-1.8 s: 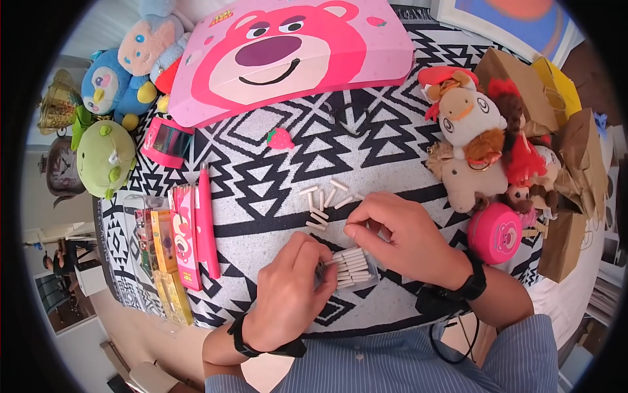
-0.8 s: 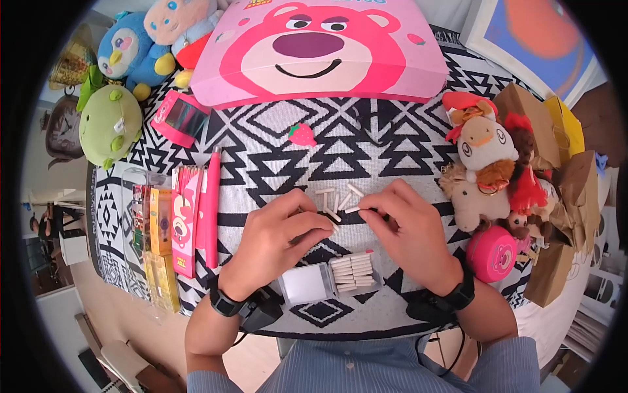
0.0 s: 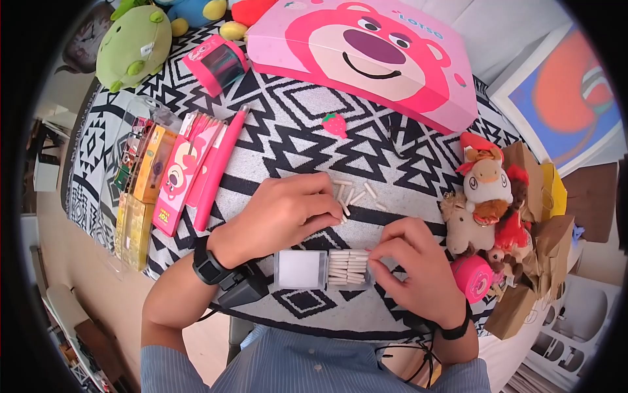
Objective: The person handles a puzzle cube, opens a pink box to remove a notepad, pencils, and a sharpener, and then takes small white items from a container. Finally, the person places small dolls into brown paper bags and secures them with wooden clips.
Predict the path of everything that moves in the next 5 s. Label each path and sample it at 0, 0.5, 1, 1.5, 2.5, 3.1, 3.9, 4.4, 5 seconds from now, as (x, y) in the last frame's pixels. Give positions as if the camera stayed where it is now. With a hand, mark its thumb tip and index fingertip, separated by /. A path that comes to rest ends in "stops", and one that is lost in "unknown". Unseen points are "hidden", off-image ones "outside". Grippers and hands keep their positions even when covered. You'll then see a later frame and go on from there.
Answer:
small white stick: hidden hidden hidden hidden (353, 253) (340, 260) (338, 260) hidden hidden
left hand: (331, 222)/(334, 213) (330, 222)/(332, 214) (330, 223)/(333, 216) (330, 223)/(334, 214) (345, 259)/(346, 249) (332, 226)/(343, 207) (334, 221)/(341, 208) (331, 219)/(332, 209) (330, 223)/(331, 212)
right hand: (379, 265)/(382, 257) (373, 266)/(376, 257) (370, 265)/(376, 258) (367, 262)/(372, 251) (358, 263)/(360, 250) (358, 269)/(359, 261) (354, 266)/(356, 259) (348, 270)/(351, 258) (350, 264)/(352, 255)

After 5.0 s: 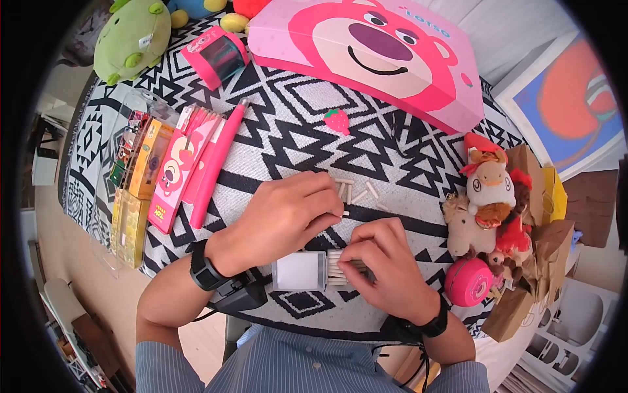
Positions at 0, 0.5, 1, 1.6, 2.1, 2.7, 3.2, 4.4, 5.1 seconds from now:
small white stick: (341, 216) (344, 221) (356, 252) (354, 256) (341, 267) hidden hidden hidden hidden
small white stick: (343, 211) (343, 211) (343, 211) (343, 211) (343, 211) (343, 211) (343, 211) (358, 243) (357, 260)
left hand: (330, 222)/(332, 212) (333, 225)/(334, 215) (336, 252)/(340, 242) (345, 260)/(348, 250) (332, 204)/(326, 200) (333, 207)/(328, 203) (333, 210)/(325, 205) (345, 248)/(350, 238) (325, 219)/(340, 199)
right hand: (350, 265)/(353, 257) (346, 264)/(353, 250) (351, 262)/(356, 244) (354, 264)/(362, 253) (355, 272)/(359, 266) (350, 269)/(354, 264) (350, 267)/(360, 260) (365, 252)/(374, 244) (369, 266)/(380, 261)

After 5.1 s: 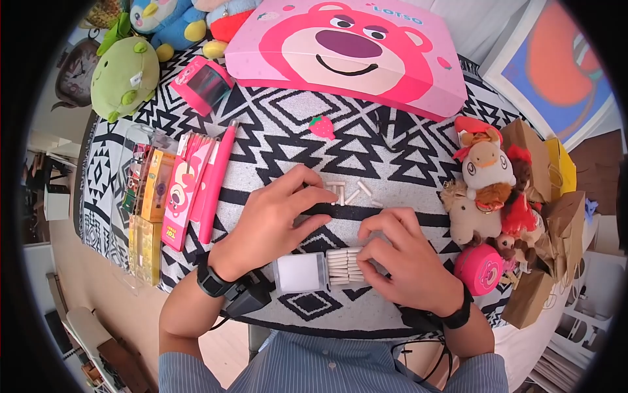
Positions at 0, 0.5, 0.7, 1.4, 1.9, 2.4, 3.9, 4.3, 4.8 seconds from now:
small white stick: (334, 193) (334, 193) (333, 197) (334, 195) (350, 225) (353, 245) (350, 260) hidden hidden
left hand: (321, 222)/(331, 201) (322, 221)/(333, 198) (321, 217)/(334, 190) (323, 205)/(337, 190) (328, 226)/(338, 221) (334, 249)/(343, 244) (324, 216)/(334, 203) (326, 217)/(344, 197) (324, 204)/(330, 193)
right hand: (368, 263)/(376, 257) (368, 264)/(370, 258) (366, 263)/(371, 256) (368, 255)/(375, 249) (372, 247)/(378, 228) (360, 256)/(362, 243) (363, 266)/(369, 260) (356, 268)/(367, 255) (359, 260)/(371, 248)

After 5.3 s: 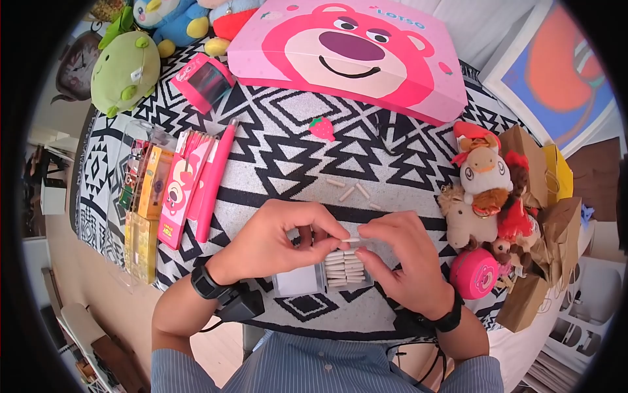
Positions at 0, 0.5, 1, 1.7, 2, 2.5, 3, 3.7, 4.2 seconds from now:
small white stick: (350, 240) (352, 249) (337, 269) hidden hidden hidden hidden hidden hidden
small white stick: (336, 182) (336, 182) (336, 182) (336, 182) (336, 182) (336, 182) (336, 182) (336, 191) (338, 218)
left hand: (331, 244)/(339, 235) (334, 252)/(343, 248) (327, 232)/(333, 224) (326, 231)/(332, 226) (326, 231)/(332, 226) (326, 225)/(331, 222) (326, 221)/(329, 214) (327, 196)/(331, 186) (330, 220)/(334, 214)
right hand: (364, 254)/(367, 231) (362, 254)/(362, 242) (352, 277)/(356, 273) (347, 275)/(351, 269) (344, 275)/(349, 269) (345, 272)/(347, 265) (342, 272)/(350, 265) (382, 222)/(387, 206) (370, 233)/(368, 205)

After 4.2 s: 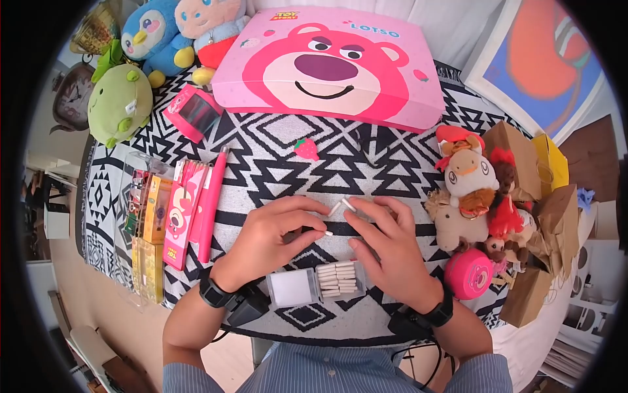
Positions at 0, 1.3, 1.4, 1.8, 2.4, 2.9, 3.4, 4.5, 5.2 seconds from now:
small white stick: (327, 233) (325, 225) (326, 225) (323, 225) (320, 226) (321, 225) hidden (338, 267) (328, 288)
small white stick: (348, 204) (359, 225) (358, 225) (341, 278) (341, 282) (340, 283) hidden hidden hidden
right hand: (359, 244)/(353, 218) (368, 233)/(367, 224) (367, 233)/(366, 224) (353, 280)/(349, 274) (356, 285)/(351, 280) (353, 285)/(350, 283) (354, 286)/(349, 282) (345, 274)/(344, 265) (344, 293)/(344, 287)

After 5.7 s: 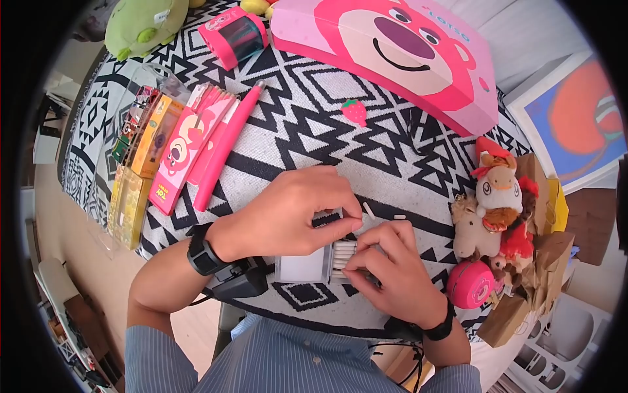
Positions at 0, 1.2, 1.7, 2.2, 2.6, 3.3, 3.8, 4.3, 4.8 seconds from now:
small white stick: (369, 210) (369, 210) (369, 210) (369, 210) (369, 210) (369, 210) (368, 209) (359, 261) (360, 265)
left hand: (352, 224)/(351, 218) (344, 196)/(340, 192) (346, 196)/(345, 192) (346, 204)/(345, 200) stops
right hand: (355, 273)/(361, 268) (352, 272)/(359, 267) (410, 225)/(418, 207) (395, 236)/(402, 226) (353, 281)/(358, 273) (385, 241)/(390, 232) (379, 224)/(383, 208) (371, 269)/(378, 265) (375, 271)/(382, 266)

